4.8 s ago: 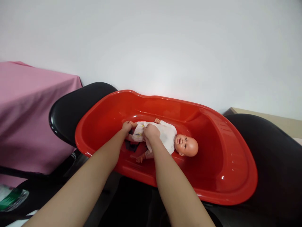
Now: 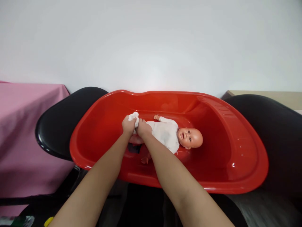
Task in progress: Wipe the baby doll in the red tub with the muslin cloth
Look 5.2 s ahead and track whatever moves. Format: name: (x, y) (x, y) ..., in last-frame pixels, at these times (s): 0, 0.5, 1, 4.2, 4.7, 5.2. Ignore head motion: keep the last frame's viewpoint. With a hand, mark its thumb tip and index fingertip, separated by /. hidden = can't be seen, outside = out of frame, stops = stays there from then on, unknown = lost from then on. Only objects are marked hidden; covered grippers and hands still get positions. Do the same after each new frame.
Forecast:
white muslin cloth: (134, 119) (134, 118) (135, 119) (130, 120) (140, 113) (139, 120)
left hand: (136, 118)/(134, 117) (131, 113)/(133, 117) (132, 115)/(135, 118) (126, 120)/(127, 117) (137, 114)/(138, 112) (128, 114)/(142, 114)

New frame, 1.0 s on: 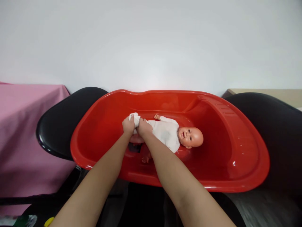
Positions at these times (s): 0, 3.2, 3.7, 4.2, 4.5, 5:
white muslin cloth: (135, 119) (130, 120) (140, 113) (139, 120) (140, 119) (153, 120)
left hand: (132, 114)/(135, 118) (126, 119)/(127, 117) (137, 113)/(138, 111) (128, 113)/(142, 114) (129, 112)/(144, 111) (148, 106)/(158, 110)

